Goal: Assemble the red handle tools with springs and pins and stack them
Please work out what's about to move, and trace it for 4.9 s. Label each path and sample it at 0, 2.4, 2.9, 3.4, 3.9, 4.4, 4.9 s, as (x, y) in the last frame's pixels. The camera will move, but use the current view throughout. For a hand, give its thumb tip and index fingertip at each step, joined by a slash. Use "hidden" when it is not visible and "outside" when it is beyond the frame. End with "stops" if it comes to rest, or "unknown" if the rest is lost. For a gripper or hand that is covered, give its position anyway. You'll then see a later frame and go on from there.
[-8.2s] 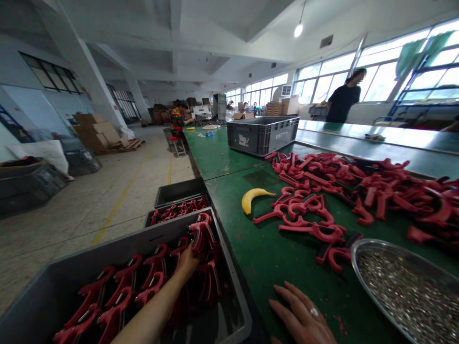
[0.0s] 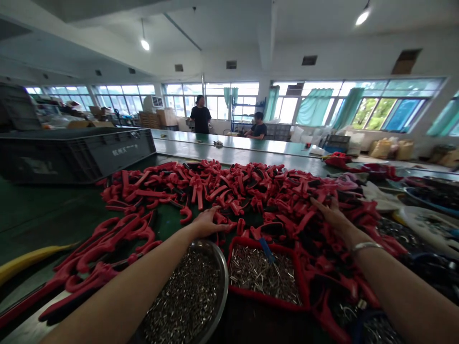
left hand: (230, 226)/(222, 206) (200, 225)/(198, 221) (217, 230)/(224, 222) unknown

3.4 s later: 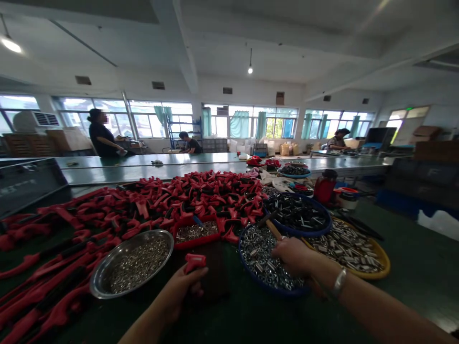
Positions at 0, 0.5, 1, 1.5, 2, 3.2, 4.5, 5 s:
red and black handle piece: hidden (193, 275) (195, 275) (197, 272) (233, 245) (224, 269) (212, 269) (219, 277)
metal coil spring: hidden hidden hidden (259, 233) (284, 248) (248, 249) (228, 250) (225, 252)
right hand: (286, 263)/(275, 260) (265, 254)/(262, 246) (261, 230)/(265, 231) (256, 226)/(258, 232) (288, 241)/(284, 241) (247, 254)/(246, 245) (226, 252)/(230, 241) (222, 255)/(222, 245)

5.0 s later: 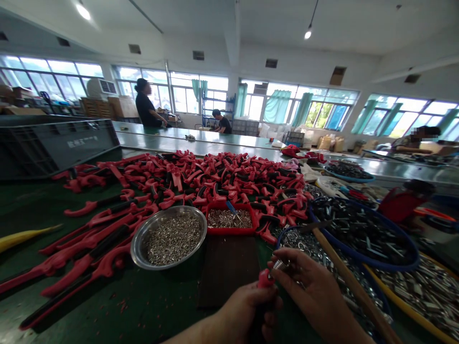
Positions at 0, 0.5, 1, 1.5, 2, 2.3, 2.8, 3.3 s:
red and black handle piece: (263, 291) (261, 292) (250, 293) (252, 297) (256, 298) (255, 289) (255, 282) (251, 288)
metal coil spring: (277, 267) (277, 268) (255, 259) (259, 260) (257, 260) (252, 262) (256, 265) (254, 259)
left hand: (278, 288)/(276, 290) (273, 294)/(278, 296) (259, 268)/(263, 279) (261, 274)/(266, 280) (264, 266)/(269, 275) (266, 266)/(267, 277) (262, 265)/(264, 281) (258, 260)/(264, 275)
right hand: (275, 270)/(272, 255) (287, 249)/(283, 250) (310, 261)/(306, 262) (301, 256)/(294, 258) (278, 268)/(268, 273) (275, 285)/(260, 273) (353, 229)/(345, 224) (299, 263)/(290, 255)

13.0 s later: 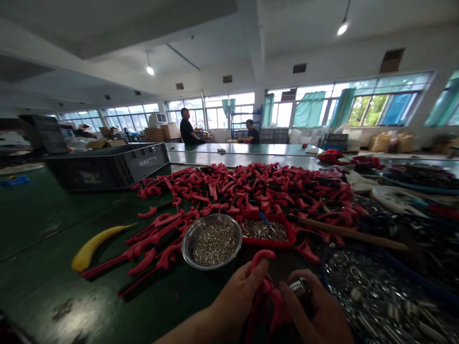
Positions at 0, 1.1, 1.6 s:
red and black handle piece: (280, 308) (285, 332) (284, 336)
metal coil spring: (298, 287) (289, 311) (289, 313)
red hooked lever handle: (260, 268) (275, 302) (273, 305)
left hand: (265, 260)/(270, 273) (277, 284)/(282, 312) (272, 290)/(279, 319)
right hand: (283, 288)/(286, 290) (278, 312)/(270, 303) (277, 317)/(271, 311)

